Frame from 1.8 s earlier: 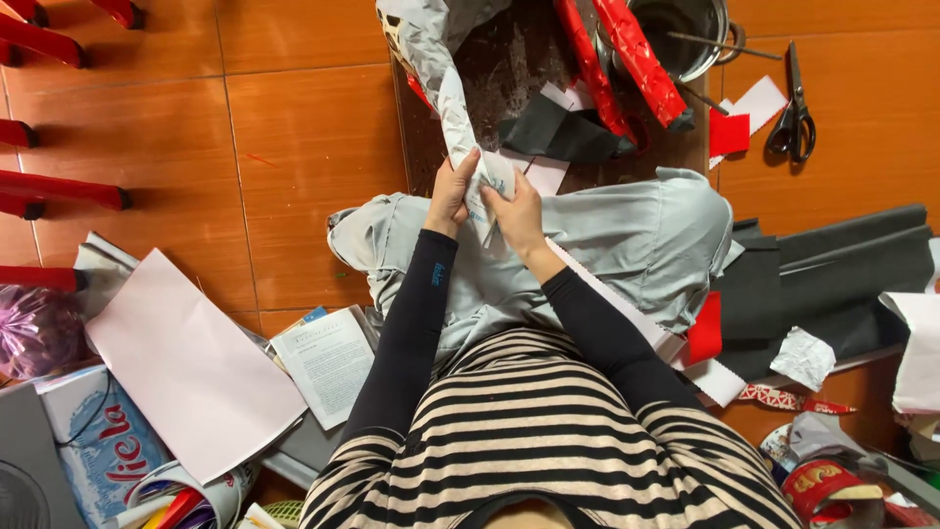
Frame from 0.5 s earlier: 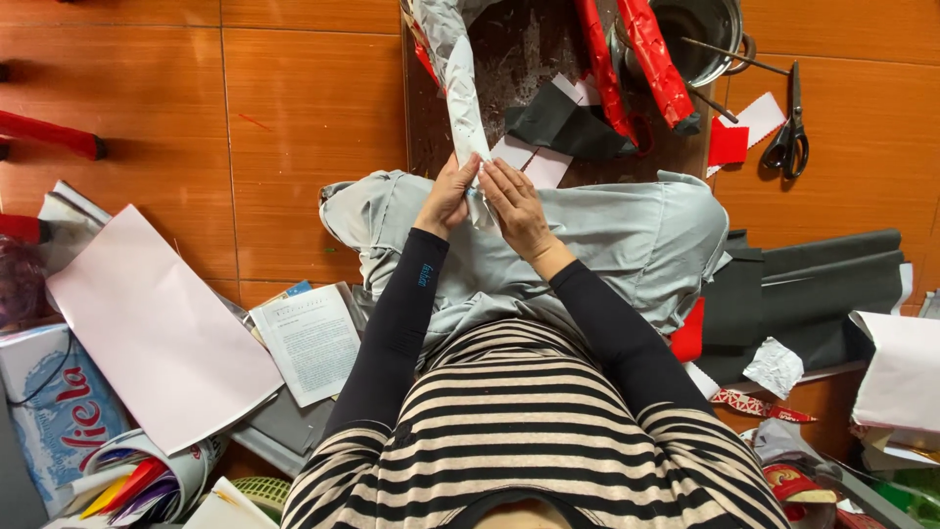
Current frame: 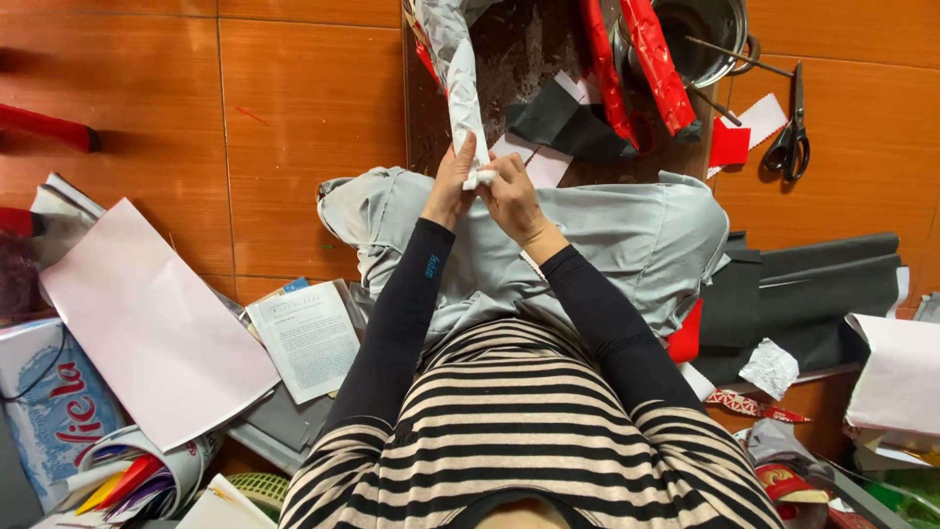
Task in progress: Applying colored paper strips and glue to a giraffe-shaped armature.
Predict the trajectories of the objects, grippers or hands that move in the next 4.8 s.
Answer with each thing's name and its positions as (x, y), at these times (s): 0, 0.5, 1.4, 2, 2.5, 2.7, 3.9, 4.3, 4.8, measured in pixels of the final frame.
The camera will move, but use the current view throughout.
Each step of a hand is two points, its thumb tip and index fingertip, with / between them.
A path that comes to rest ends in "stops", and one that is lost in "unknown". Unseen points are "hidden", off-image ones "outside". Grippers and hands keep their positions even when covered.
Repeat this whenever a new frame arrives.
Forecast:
paper-covered bamboo giraffe armature: (452, 51) (455, 44) (466, 45) (462, 43) (451, 30) (453, 30) (460, 63) stops
black paper piece: (567, 123) (567, 123) (567, 123) (567, 123) (553, 118) (544, 133) (483, 213) (488, 204) (467, 176)
left hand: (467, 131)/(481, 130) (484, 149)/(482, 131) (477, 141)/(485, 142) (477, 148)/(483, 145) (471, 143)/(473, 142) (476, 138)/(470, 134) (437, 204)/(448, 201) (441, 190)/(464, 188) (428, 180)/(474, 183)
right hand: (477, 182)/(478, 173) (459, 137)/(484, 138) (465, 187)/(491, 122) (477, 195)/(473, 106) (572, 137)/(594, 90) (569, 143)/(572, 117) (523, 201)/(524, 183) (545, 178)/(553, 141) (494, 185)/(498, 178)

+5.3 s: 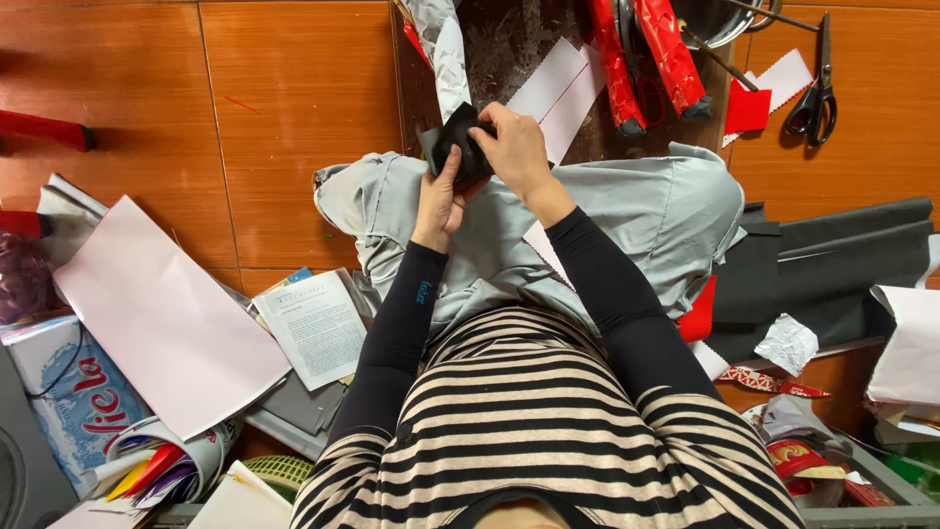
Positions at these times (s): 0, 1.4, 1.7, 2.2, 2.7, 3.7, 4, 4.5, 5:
paper-covered bamboo giraffe armature: (444, 32) (435, 25) (432, 25) (434, 27) (438, 20) (433, 32) (430, 23) outside outside
black paper piece: (458, 144) (494, 148) (497, 151) (468, 146) (470, 162) (465, 156) (461, 160) stops
red paper strip with white back: (546, 253) (546, 253) (546, 253) (546, 253) (546, 253) (546, 253) (541, 249) (659, 225) (757, 45)
left hand: (454, 150)/(461, 142) (479, 122)/(459, 97) (482, 125)/(465, 107) (457, 113)/(463, 107) (441, 117)/(470, 108) (472, 128)/(478, 122) (472, 128)/(472, 135) (468, 132)/(472, 140) (460, 128)/(463, 139)
right hand: (472, 129)/(482, 119) (551, 164)/(553, 159) (492, 190)/(491, 172) (470, 113)/(508, 84) (429, 96)/(461, 35) (492, 129)/(504, 100) (549, 259)/(548, 216) (635, 195)/(631, 185) outside

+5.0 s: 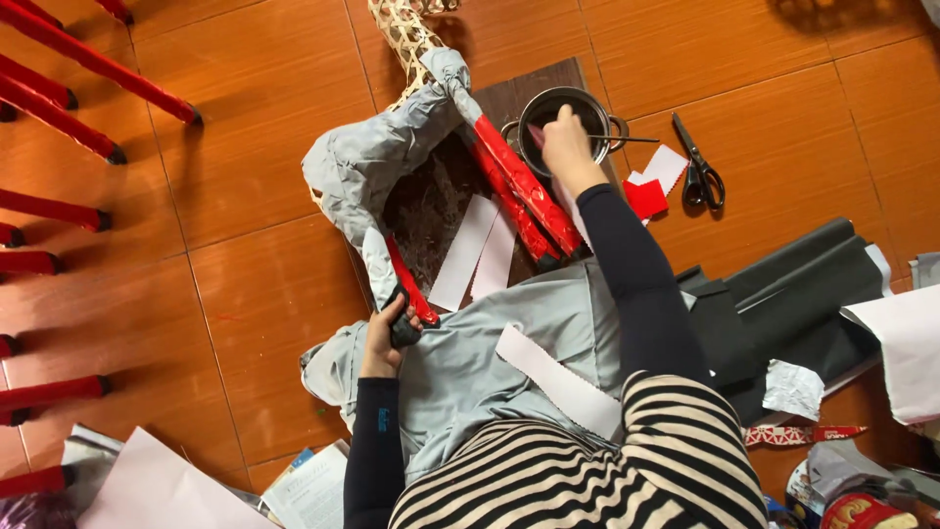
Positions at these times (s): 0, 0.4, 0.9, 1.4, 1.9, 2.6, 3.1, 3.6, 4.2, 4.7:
paper-covered bamboo giraffe armature: (385, 147) (381, 148) (373, 164) (340, 204) (353, 225) (353, 225) (353, 225) (350, 230) (360, 224) (359, 221)
black paper piece: (402, 326) (404, 329) (409, 323) (399, 317) (406, 322) (406, 322) (406, 322) (414, 326) (419, 326) (424, 326)
red paper strip with white back: (567, 198) (550, 207) (520, 222) (454, 323) (434, 323) (429, 293) (427, 292) (423, 289) (440, 270) (439, 273)
left hand: (400, 294)/(406, 301) (402, 298)/(407, 306) (397, 288)/(408, 294) (349, 284)/(389, 267) (374, 310)/(381, 305) (373, 306)/(381, 307) (377, 308)/(371, 292) (412, 301)/(397, 284) (419, 300)/(405, 287) (424, 301)/(407, 285)
right hand: (550, 136)/(551, 136) (527, 159)/(524, 150) (509, 137)/(477, 100) (398, 307)/(364, 305) (402, 328)/(367, 307) (428, 279)/(422, 279) (427, 280)/(419, 282) (433, 277)/(427, 283) (406, 310)/(415, 276) (449, 284)/(449, 306)

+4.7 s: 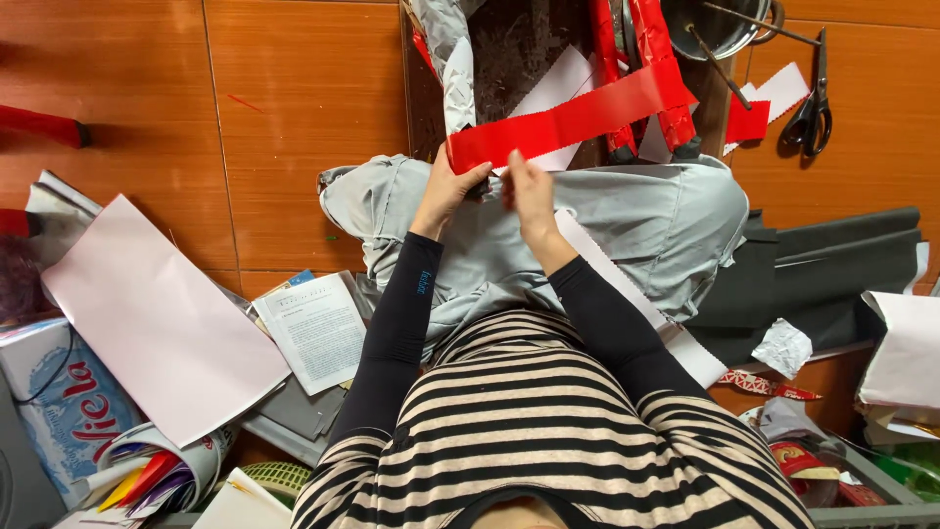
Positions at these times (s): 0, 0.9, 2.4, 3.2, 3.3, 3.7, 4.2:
paper-covered bamboo giraffe armature: (449, 32) (459, 45) (457, 42) (441, 7) (440, 5) (443, 12) (446, 15)
red paper strip with white back: (576, 119) (574, 143) (393, 120) (526, 83) (521, 86) (541, 111) (471, 143)
left hand: (488, 162)/(469, 138) (487, 163)/(471, 138) (360, 89)/(298, 61) (480, 142)/(468, 123) (483, 149)/(470, 129) (487, 151)/(472, 133) (489, 171)/(453, 121)
right hand: (515, 153)/(504, 178) (510, 162)/(512, 167) (457, 133)/(463, 111) (500, 121)/(493, 119) (542, 110)/(535, 101) (621, 123)/(625, 97) (448, 126)/(443, 140)

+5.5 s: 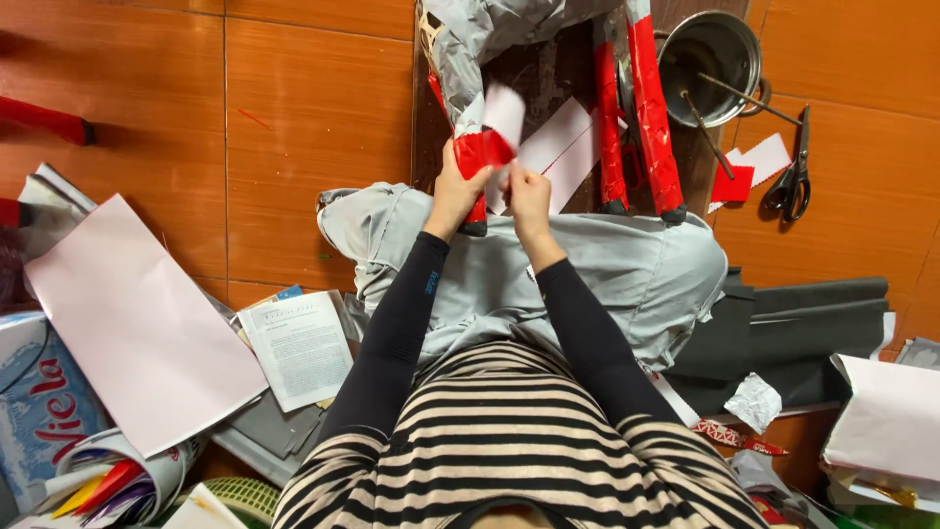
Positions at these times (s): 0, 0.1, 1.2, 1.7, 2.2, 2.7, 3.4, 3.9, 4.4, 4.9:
paper-covered bamboo giraffe armature: (488, 23) (487, 24) outside (502, 4) (518, 7) (513, 15) (517, 16) (522, 15) stops
black paper piece: (474, 228) (475, 228) (471, 238) (462, 239) (476, 246) (476, 260) stops
red paper strip with white back: (488, 144) (478, 148) (452, 6) (480, 129) (468, 150) (464, 188) (467, 168) stops
left hand: (491, 165)/(458, 132) (490, 166)/(460, 134) (485, 60)/(479, 16) (479, 147)/(431, 110) (485, 153)/(444, 117) (472, 94)/(414, 51) (437, 73)/(435, 19) (458, 67)/(419, 34) (451, 79)/(442, 41) (450, 76)/(435, 39)
right hand: (505, 157)/(497, 176) (508, 146)/(500, 160) (471, 136)/(483, 116) (490, 131)/(484, 138) (469, 85)/(450, 105) (469, 101)/(441, 104) (475, 94)/(445, 111) stops

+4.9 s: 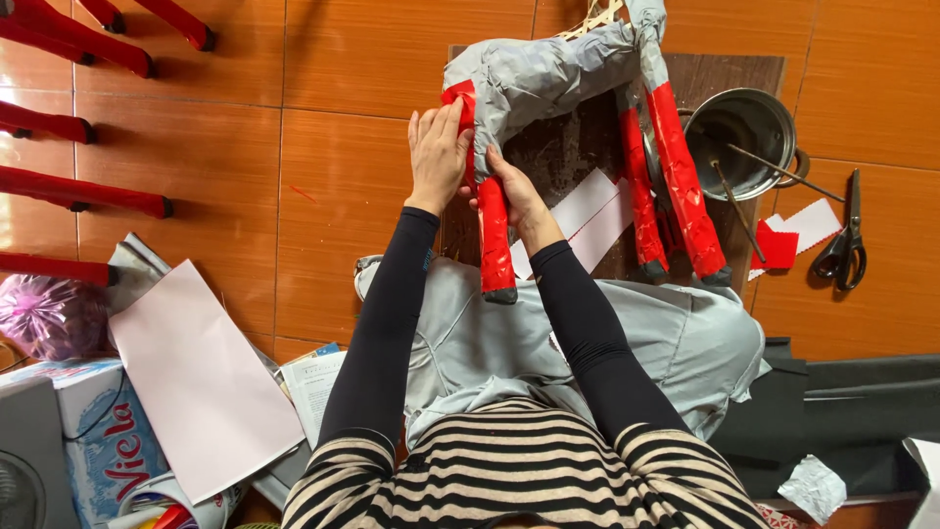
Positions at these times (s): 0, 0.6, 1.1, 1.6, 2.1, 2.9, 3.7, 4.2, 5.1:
paper-covered bamboo giraffe armature: (540, 76) (537, 80) (545, 58) outside (339, 36) (366, 48) (400, 50) stops
black paper piece: (499, 295) (504, 303) (506, 277) (500, 253) (458, 251) (455, 255) (413, 243) stops
red paper strip with white back: (492, 213) (494, 216) (498, 189) (484, 108) (422, 137) (435, 153) (387, 147) stops
red paper strip with white back: (557, 345) (557, 345) (557, 345) (557, 345) (557, 345) (557, 345) (557, 345) (646, 398) (640, 318)
left hand: (470, 131)/(457, 100) (477, 106)/(468, 96) (435, 123)/(413, 106) (412, 207)/(393, 168) (384, 244)/(351, 210) (374, 231)/(331, 191) (514, 287)/(521, 281) (558, 339)/(581, 311) (503, 233)/(499, 194)
right hand: (493, 145)/(470, 161) (494, 150)/(467, 167) (497, 238)/(504, 201) (491, 215)/(473, 162) (438, 235)/(441, 181) (436, 226)/(441, 174) (638, 297)/(644, 293) (571, 338)/(573, 312) (636, 342)/(631, 337)

